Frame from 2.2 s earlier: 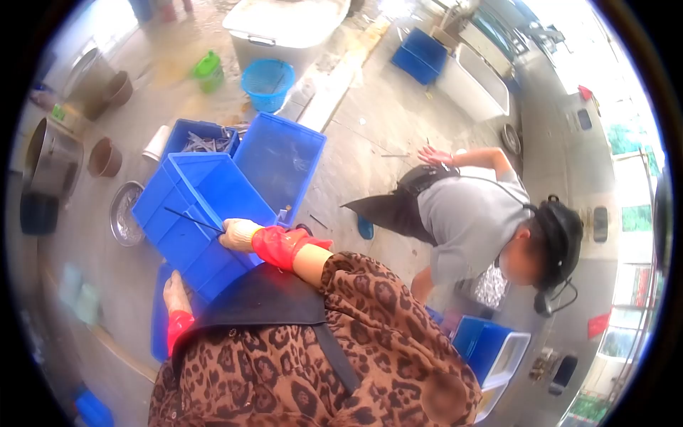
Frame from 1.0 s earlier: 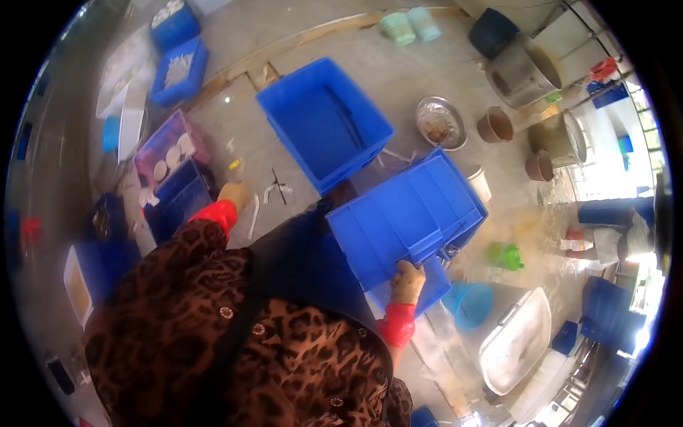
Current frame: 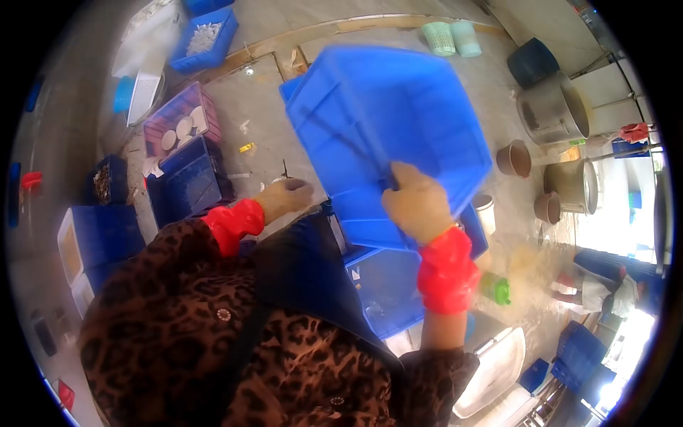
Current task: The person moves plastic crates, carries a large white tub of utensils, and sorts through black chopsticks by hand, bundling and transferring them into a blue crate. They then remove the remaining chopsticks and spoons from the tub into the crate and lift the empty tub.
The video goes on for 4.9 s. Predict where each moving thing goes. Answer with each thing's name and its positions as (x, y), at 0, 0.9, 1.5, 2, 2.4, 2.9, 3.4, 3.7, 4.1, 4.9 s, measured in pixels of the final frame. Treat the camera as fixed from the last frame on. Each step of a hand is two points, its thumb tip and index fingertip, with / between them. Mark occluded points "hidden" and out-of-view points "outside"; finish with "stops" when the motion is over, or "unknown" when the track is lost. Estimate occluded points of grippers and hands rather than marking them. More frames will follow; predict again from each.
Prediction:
large empty blue crate: (386, 144) (353, 131) (377, 120) (373, 132) (365, 122) (433, 208) (416, 232) stops
single black chopstick: (344, 141) (365, 212) (422, 306) (421, 329) (410, 320) (418, 315) (429, 307) (439, 175) hidden hidden
left hand: (306, 194)/(309, 204) (306, 166)/(301, 177) (330, 150)/(331, 156) (324, 155)/(319, 164) (301, 166)/(297, 157) (419, 250)/(409, 233) (457, 291)/(447, 293) (434, 185)/(420, 176) (441, 214)/(431, 200) (418, 380)/(408, 381)
right hand: (399, 197)/(395, 185) (407, 232)/(402, 218) (391, 322)/(399, 315) (392, 346)/(397, 335) (379, 333)/(386, 326) (417, 325)/(414, 314) (403, 321)/(404, 311) (395, 345)/(394, 338) (369, 356)/(361, 349) (402, 390)/(404, 380)

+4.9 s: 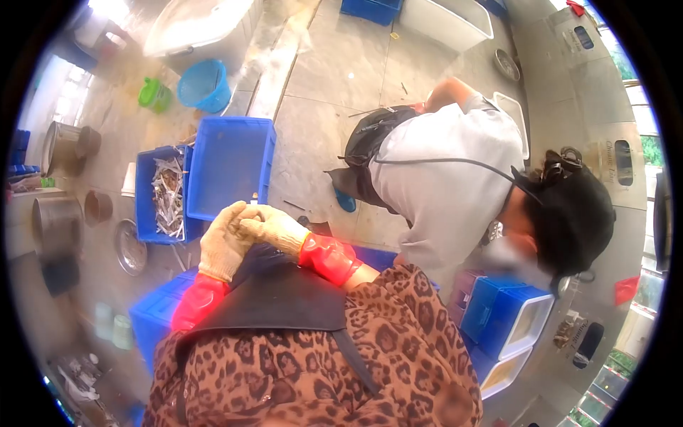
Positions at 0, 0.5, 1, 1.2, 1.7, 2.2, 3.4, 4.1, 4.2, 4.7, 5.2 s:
empty cream-white tub: hidden (460, 73) (460, 73) (460, 73) (460, 73) (460, 73) (460, 73) (460, 73) (460, 73) (509, 64) (513, 86)
left hand: (223, 215)/(240, 207) (221, 206)/(226, 211) (219, 122)/(217, 124) (238, 48)/(239, 49) (247, 59)/(245, 59) (227, 68)/(225, 69) (308, 48)/(307, 45) (371, 31)/(374, 30) (373, 32)/(376, 31) (421, 9)/(421, 11) (450, 10)/(445, 13)
right hand: (244, 230)/(239, 232) (346, 147)/(336, 157) (324, 77)/(325, 79) (337, 47)/(335, 51) (329, 11)/(322, 19) outside/(314, 2) (439, 107)/(439, 107) (461, 118)/(455, 121) (458, 125)/(452, 127) (473, 92)/(466, 97) (469, 95)/(463, 98)

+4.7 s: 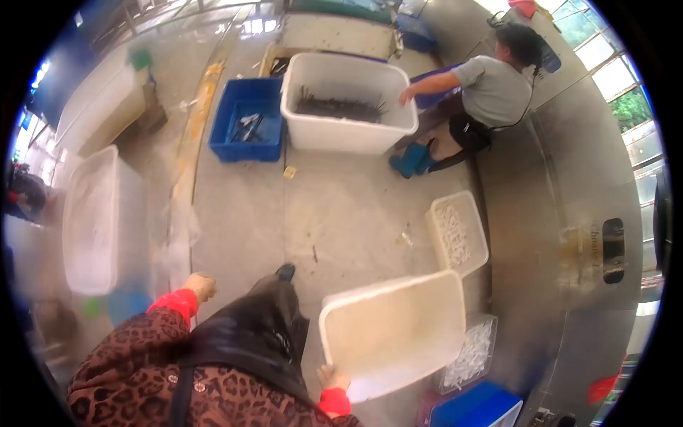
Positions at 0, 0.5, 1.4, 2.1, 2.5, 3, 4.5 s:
empty cream-white tub: (393, 334) (401, 337) (412, 344) (416, 323) (437, 273) (475, 226) (469, 120)
left hand: (216, 288)/(217, 293) (264, 251)/(260, 254) (320, 303)/(309, 306) (257, 264)/(257, 269) (230, 216)/(227, 224) (203, 233)/(204, 243) (380, 97)/(376, 105)
right hand: (338, 370)/(333, 370) (335, 370)/(329, 370) (365, 392)/(362, 394) (449, 392)/(443, 396) (485, 340)/(487, 345) (550, 308)/(556, 302) (467, 101)/(473, 98)

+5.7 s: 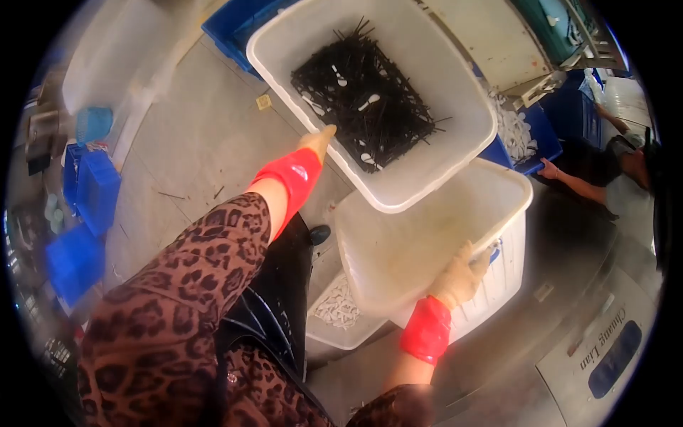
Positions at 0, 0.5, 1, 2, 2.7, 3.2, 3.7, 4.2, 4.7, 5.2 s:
empty cream-white tub: (435, 251) (419, 243) (388, 234) (356, 129) stops
white tub of black chopsticks: (370, 96) (339, 121) (242, 184) (215, 184) stops
left hand: (329, 137)/(323, 149) (280, 167)/(278, 170) (187, 245)/(186, 251) (283, 285)/(286, 278) (183, 375)/(186, 382) (201, 398)/(204, 405) (251, 424)/outside (273, 421)/outside (224, 375)/(224, 385) (227, 379)/(230, 385)
right hand: (469, 250)/(485, 254) (457, 244)/(476, 248) (434, 256)/(453, 254) (470, 264)/(469, 258) (319, 346)/(323, 346) (375, 339)/(378, 338) (423, 304)/(423, 300) (431, 320)/(432, 317) (400, 356)/(403, 352) (395, 326)/(397, 324)

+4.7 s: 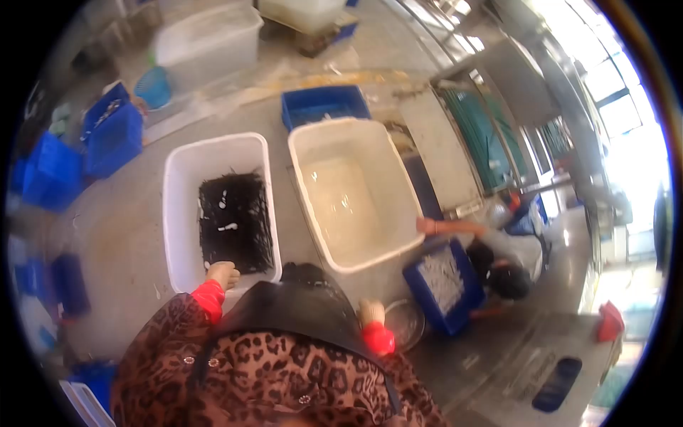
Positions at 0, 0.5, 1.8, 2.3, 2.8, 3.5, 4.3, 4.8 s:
empty cream-white tub: (355, 192) (355, 192) (368, 183) (366, 183) (358, 187) (340, 183) stops
left hand: (234, 270)/(231, 275) (223, 284)/(223, 290) (347, 159)/(342, 165) (354, 141)/(348, 148) (349, 142)/(343, 149) (218, 198)/(219, 202) (123, 180)/(123, 182) (106, 160)/(111, 162)
right hand: (354, 321)/(355, 322) (355, 293)/(355, 295) (388, 231)/(384, 240) (377, 223)/(380, 226) (378, 222)/(383, 222) (320, 227)/(319, 232) (172, 205)/(178, 208) (146, 158)/(150, 164)

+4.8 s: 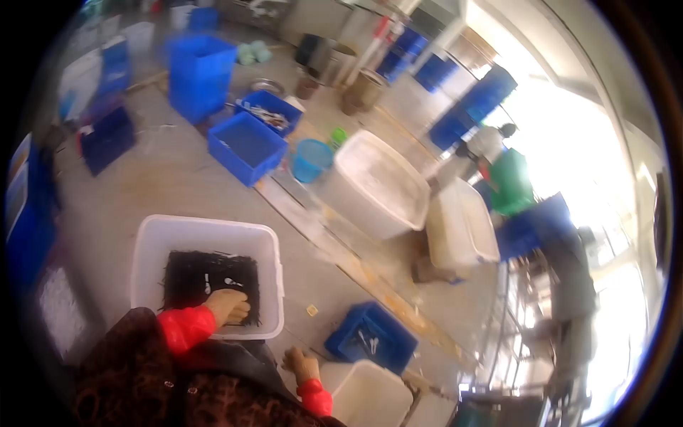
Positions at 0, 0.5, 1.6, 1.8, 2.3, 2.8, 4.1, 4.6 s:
white tub of black chopsticks: (208, 278) (208, 278) (208, 278) (208, 278) (194, 208) (193, 215) (190, 204) (203, 157)
left hand: (248, 301)/(249, 305) (175, 372)/(179, 376) (121, 229)/(122, 236) (116, 196)/(116, 205) (136, 190)/(135, 203) (136, 186)/(126, 193) (137, 148)/(127, 159) (142, 124)/(140, 128)
right hand: (294, 354)/(288, 358) (345, 331)/(343, 335) (230, 251)/(240, 256) (224, 224)/(234, 229) (242, 169)/(253, 174) (233, 176)/(246, 178) (269, 170)/(276, 174) (278, 128)/(284, 131)

